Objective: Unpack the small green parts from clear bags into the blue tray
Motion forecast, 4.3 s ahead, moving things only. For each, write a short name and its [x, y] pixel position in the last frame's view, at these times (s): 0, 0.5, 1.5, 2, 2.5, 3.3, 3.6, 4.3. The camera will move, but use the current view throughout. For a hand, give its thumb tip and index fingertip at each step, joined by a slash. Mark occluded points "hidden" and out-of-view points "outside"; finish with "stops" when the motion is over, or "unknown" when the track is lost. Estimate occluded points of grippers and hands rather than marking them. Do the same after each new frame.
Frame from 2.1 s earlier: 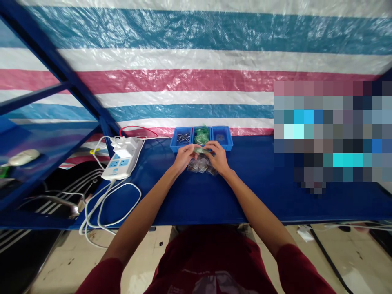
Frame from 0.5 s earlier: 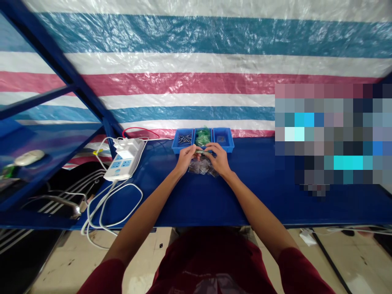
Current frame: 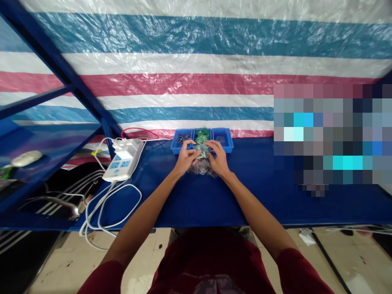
small clear bag with green parts: [202, 152] [202, 151] [202, 139] hidden hidden hidden hidden hidden
left hand: [202, 151]/[198, 147] [199, 146]/[196, 151] [201, 138]/[202, 139] [196, 155]/[197, 157] [196, 155]/[197, 156] [198, 155]/[199, 155] [199, 154]/[198, 156] [197, 151]/[196, 157]
right hand: [208, 151]/[203, 146] [208, 148]/[206, 156] [211, 147]/[209, 153] [210, 159]/[211, 160] [212, 158]/[211, 159] [204, 153]/[203, 155] stops

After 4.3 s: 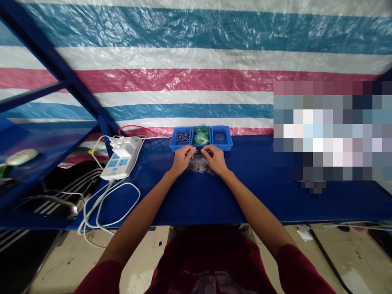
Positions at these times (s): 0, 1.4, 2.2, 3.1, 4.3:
left hand: [196, 149]/[195, 155] [197, 150]/[199, 148] [184, 139]/[184, 137] [193, 156]/[194, 155] [201, 153]/[200, 151]

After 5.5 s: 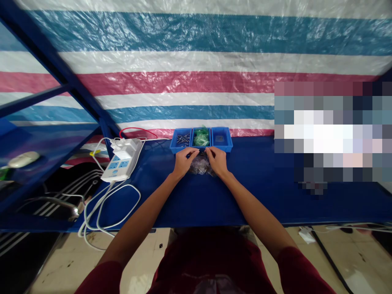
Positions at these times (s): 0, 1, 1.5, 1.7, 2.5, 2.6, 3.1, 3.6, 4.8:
left hand: [199, 151]/[199, 152] [197, 150]/[197, 151] [188, 145]/[189, 142] [197, 159]/[197, 157] [196, 159]/[198, 156] [197, 159]/[199, 154] [198, 158]/[199, 157] [198, 155]/[200, 155] [201, 152]/[200, 155]
right hand: [206, 148]/[203, 153] [204, 150]/[201, 154] [204, 153]/[202, 154] [203, 157]/[203, 157] [203, 158]/[206, 159] [203, 158]/[206, 159] [205, 155]/[205, 157] [205, 155]/[203, 153] [205, 151]/[202, 149]

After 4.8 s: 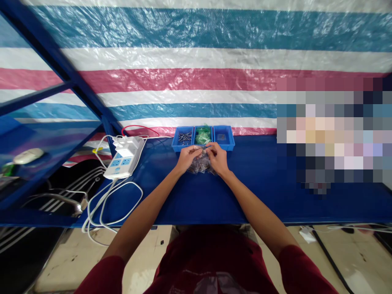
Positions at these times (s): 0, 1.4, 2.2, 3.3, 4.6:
small clear bag: [204, 151] [219, 141] hidden hidden hidden
small clear bag: hidden hidden [203, 151] [202, 153] [221, 139]
left hand: [203, 150]/[201, 153] [196, 167]/[194, 163] [202, 152]/[198, 151] [200, 150]/[199, 158] [192, 165]/[190, 160]
right hand: [207, 150]/[204, 147] [211, 145]/[210, 146] [204, 149]/[205, 152] [205, 150]/[204, 152] [217, 145]/[216, 143]

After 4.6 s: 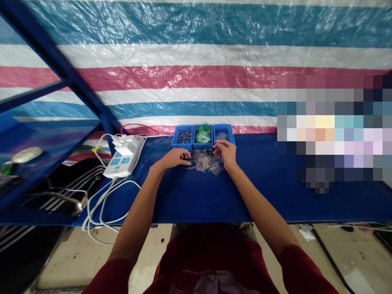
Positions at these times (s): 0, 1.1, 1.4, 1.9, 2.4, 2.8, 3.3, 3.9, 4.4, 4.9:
left hand: [192, 163]/[190, 159] [198, 149]/[198, 150] [198, 148]/[198, 152] [200, 149]/[199, 149] [199, 148]/[200, 148] [200, 149]/[197, 148] [199, 148]/[198, 148] [198, 146]/[197, 148] [197, 146]/[198, 147] [199, 148]/[197, 148]
right hand: [216, 143]/[216, 142] [204, 148]/[203, 152] [203, 149]/[202, 153] [204, 148]/[203, 153] [207, 145]/[204, 149] [202, 150]/[200, 152] [205, 147]/[204, 151] [202, 149]/[203, 155] [205, 147]/[205, 154] [202, 150]/[201, 154]

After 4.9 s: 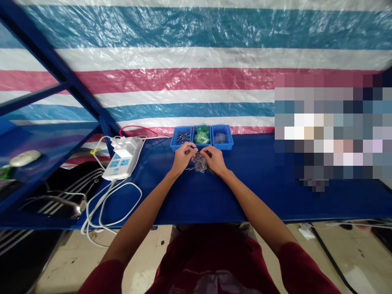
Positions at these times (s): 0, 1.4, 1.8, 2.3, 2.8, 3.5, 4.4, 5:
left hand: [198, 149]/[195, 149] [191, 172]/[187, 161] [196, 172]/[197, 159] [197, 165]/[198, 154] [199, 156]/[199, 150] [198, 146]/[195, 146] [196, 148]/[197, 148] [199, 151]/[197, 153]
right hand: [200, 151]/[200, 155] [204, 164]/[205, 155] [203, 174]/[207, 156] [203, 164]/[204, 155] [203, 155]/[202, 155] [200, 148]/[202, 148] stops

